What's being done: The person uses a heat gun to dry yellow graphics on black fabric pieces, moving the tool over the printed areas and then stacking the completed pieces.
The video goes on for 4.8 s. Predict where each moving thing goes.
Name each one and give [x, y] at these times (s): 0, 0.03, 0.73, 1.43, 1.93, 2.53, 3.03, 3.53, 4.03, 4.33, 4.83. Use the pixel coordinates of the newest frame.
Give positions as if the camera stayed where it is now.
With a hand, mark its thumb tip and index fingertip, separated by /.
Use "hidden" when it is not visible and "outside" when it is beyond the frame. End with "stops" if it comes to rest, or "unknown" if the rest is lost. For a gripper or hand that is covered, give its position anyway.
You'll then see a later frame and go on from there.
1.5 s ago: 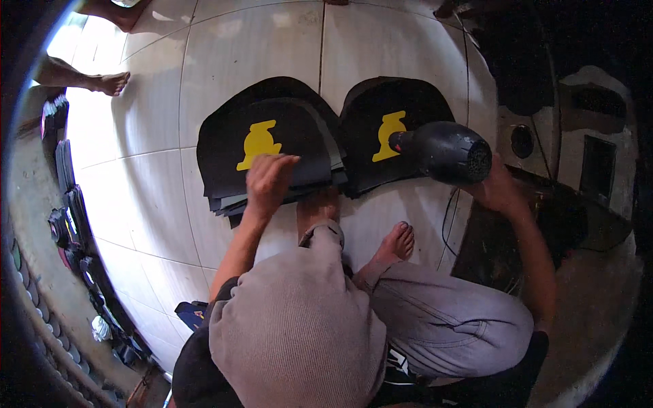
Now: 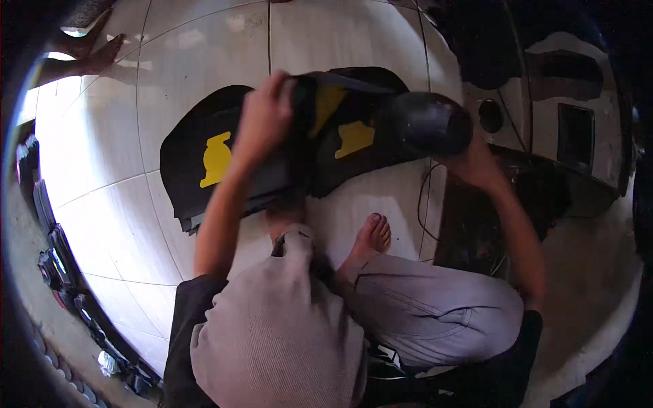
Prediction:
black heat gun: [428, 124] [430, 121] [401, 143] [416, 140] [425, 117] [411, 122] [418, 142] [415, 163] [432, 157] [442, 132] [411, 134]
black fabric piece with yellow graphic: [324, 110] [310, 114] [217, 168] [217, 168] [217, 168] hidden hidden hidden hidden hidden hidden
black fabric piece with yellow graphic: [356, 138] [356, 138] [356, 138] [350, 122] [350, 87] [224, 162] [222, 169] [222, 169] [222, 169] [222, 169] hidden
black fabric piece with yellow graphic: hidden hidden hidden hidden [352, 129] [352, 129] [352, 129] [350, 127] [351, 108] [303, 119] [220, 164]
left hand: [293, 83]/[290, 83] [273, 86]/[271, 87] [301, 128]/[290, 112] [312, 113]/[313, 106] [311, 84]/[308, 87] [177, 146]/[175, 152] [290, 123]/[279, 108] [319, 116]/[315, 104] [336, 119]/[333, 112] [277, 97]/[281, 87] [180, 145]/[168, 140]
right hand: [437, 156]/[440, 138] [436, 154]/[438, 136] [422, 170]/[417, 150] [433, 174]/[431, 155] [423, 155]/[428, 129] [417, 159]/[419, 138] [419, 180]/[423, 153] [408, 197]/[417, 174] [420, 185]/[427, 182] [429, 164]/[433, 169] [398, 170]/[403, 164]

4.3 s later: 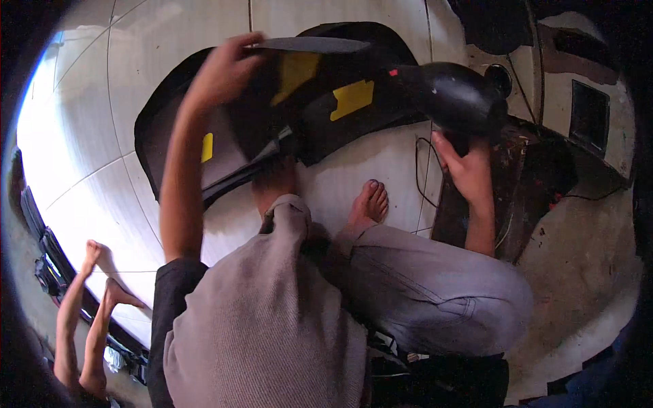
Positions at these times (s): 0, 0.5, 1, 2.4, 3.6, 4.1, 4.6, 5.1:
black heat gun: [454, 100] [420, 99] [425, 116] [433, 116] [414, 113] [411, 108] [419, 112] [420, 112]
black fabric piece with yellow graphic: [296, 80] [203, 134] [199, 134] [199, 134] hidden hidden hidden hidden
black fabric piece with yellow graphic: [353, 100] [353, 100] [353, 100] [265, 69] [203, 124] stops
left hand: [266, 56]/[271, 45] [159, 117]/[146, 113] [312, 79]/[297, 60] [216, 38]/[217, 39] unknown
right hand: [438, 134]/[442, 139] [404, 139]/[408, 132] [413, 152]/[419, 139] [413, 150]/[420, 144] [405, 150]/[410, 136] [409, 146]/[414, 129] [410, 151]/[413, 140] [413, 150]/[417, 138]

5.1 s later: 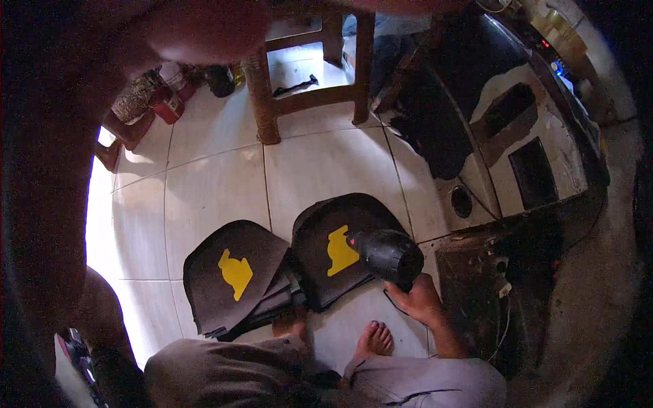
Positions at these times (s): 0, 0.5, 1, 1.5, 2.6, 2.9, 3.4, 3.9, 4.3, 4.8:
black heat gun: [391, 255] [394, 260] [378, 266] [378, 265] [383, 268] [387, 269] [390, 267] [400, 270] [391, 273] [393, 271]
black fabric piece with yellow graphic: [342, 249] [342, 249] [342, 249] [346, 243] [345, 249] [348, 249] [347, 234] [303, 210] [284, 256] [279, 245]
left hand: outside [196, 134]/[259, 95] [314, 244]/[303, 233] [305, 232]/[307, 227] [306, 238]/[297, 231] [316, 240]/[305, 238] [316, 228]/[323, 217] [278, 208]/[287, 211] [256, 241]/[261, 246] [239, 243]/[242, 235]
right hand: [389, 285]/[394, 275] [375, 291]/[380, 279] [374, 294]/[379, 282] [375, 293]/[380, 282] [380, 295]/[385, 285] [385, 297]/[391, 291] [389, 296]/[396, 286] [403, 299]/[407, 286] [391, 302]/[395, 292] [389, 298]/[391, 289]

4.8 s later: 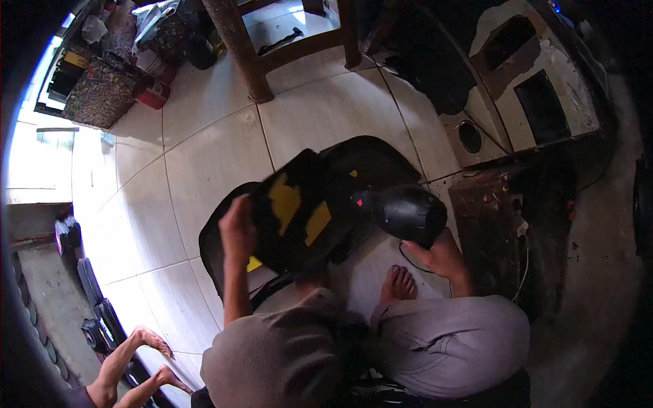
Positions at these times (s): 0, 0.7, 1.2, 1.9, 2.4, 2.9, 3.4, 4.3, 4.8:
black heat gun: [406, 212] [396, 215] [384, 227] [371, 226] [375, 225] [380, 225] [385, 223] [412, 207] [411, 214]
black fabric piece with yellow graphic: [284, 202] [312, 222] [309, 213] [305, 204] [305, 191] [306, 188] [308, 185] [233, 240] [238, 234]
left hand: [243, 208]/[245, 200] [304, 207]/[278, 184] [299, 207]/[286, 181] [307, 205]/[307, 195] [307, 211]/[309, 199] [307, 197]/[306, 203] [301, 199]/[297, 203] [213, 239]/[207, 222] [236, 248]/[218, 240]
right hand: [406, 242]/[407, 232] [396, 246]/[396, 233] [389, 261]/[386, 239] [378, 257]/[377, 243] [380, 256]/[378, 240] [384, 253]/[384, 240] [390, 252]/[389, 240] [411, 236]/[414, 225] [409, 244]/[413, 227]

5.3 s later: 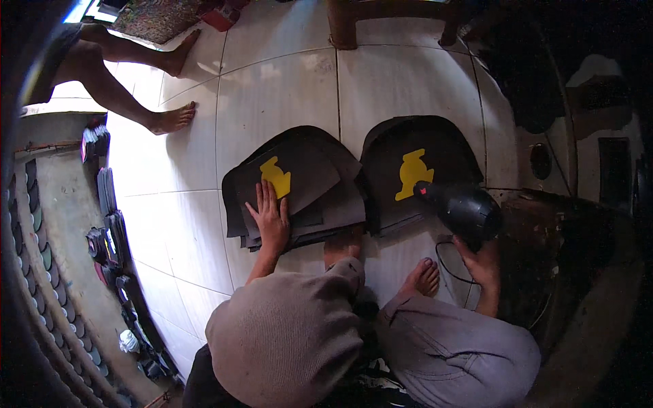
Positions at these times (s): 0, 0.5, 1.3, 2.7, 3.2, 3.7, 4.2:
black heat gun: [464, 210] [464, 213] [462, 206] [454, 210] [450, 222] [452, 228] [471, 215]
black fabric piece with yellow graphic: [414, 172] [414, 172] [412, 173] [293, 191] stops
left hand: [283, 202]/[269, 183] [285, 205]/[277, 185] [387, 161]/[380, 153] [296, 160]/[287, 155] [383, 172]/[375, 153] [380, 166]/[377, 161] [385, 163]/[377, 160]
right hand: [455, 242]/[466, 223] [455, 242]/[460, 228] [450, 238]/[455, 224] [447, 238]/[450, 230] [445, 254]/[450, 244] [448, 256]/[454, 247] [462, 240]/[465, 236]

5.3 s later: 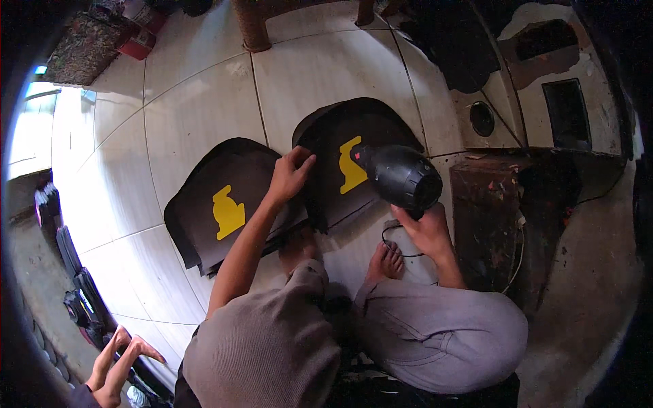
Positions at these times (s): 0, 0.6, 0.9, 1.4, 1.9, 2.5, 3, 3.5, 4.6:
black heat gun: [402, 177] [401, 187] [411, 186] [429, 179] [394, 186] [401, 190] [400, 200] [413, 195] [409, 190]
black fabric piece with yellow graphic: [354, 163] [355, 164] [357, 163] [261, 172] [229, 206] stops
left hand: [313, 157]/[307, 156] [316, 160]/[307, 155] [323, 164]/[313, 158] [225, 167]/[217, 148] [267, 171]/[254, 153] [331, 181]/[311, 158] [324, 170]/[314, 168] [318, 156]/[315, 167] [321, 174]/[316, 160]
right hand: [395, 209]/[398, 200] [401, 219]/[406, 210] [408, 218]/[413, 209] [418, 211]/[422, 198] [396, 218]/[398, 207] [398, 221]/[400, 211] [403, 230]/[406, 220] [411, 222]/[417, 215] [405, 221]/[410, 204]

